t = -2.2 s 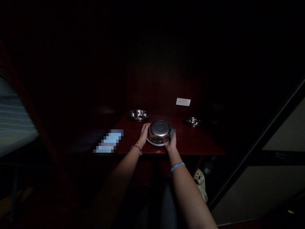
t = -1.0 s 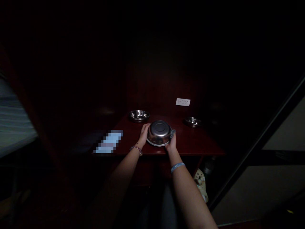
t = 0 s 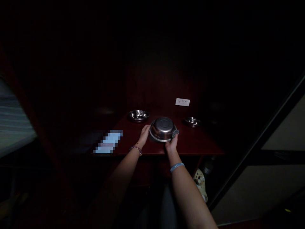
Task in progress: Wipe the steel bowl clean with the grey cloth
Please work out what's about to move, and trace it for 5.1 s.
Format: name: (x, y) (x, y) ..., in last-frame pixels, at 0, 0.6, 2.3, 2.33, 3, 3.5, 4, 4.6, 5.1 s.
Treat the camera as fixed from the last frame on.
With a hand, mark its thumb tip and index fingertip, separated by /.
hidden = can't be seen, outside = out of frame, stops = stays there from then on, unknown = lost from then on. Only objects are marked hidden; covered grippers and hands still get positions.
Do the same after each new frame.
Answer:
large steel bowl: (163, 129) (160, 131) (156, 129) (156, 129) (158, 131) stops
grey cloth: (175, 133) (173, 132) (166, 135) (167, 134) (171, 133) stops
right hand: (176, 132)/(171, 127) (174, 130)/(168, 127) (167, 133)/(164, 131) (166, 133)/(164, 131) (171, 131)/(167, 130) stops

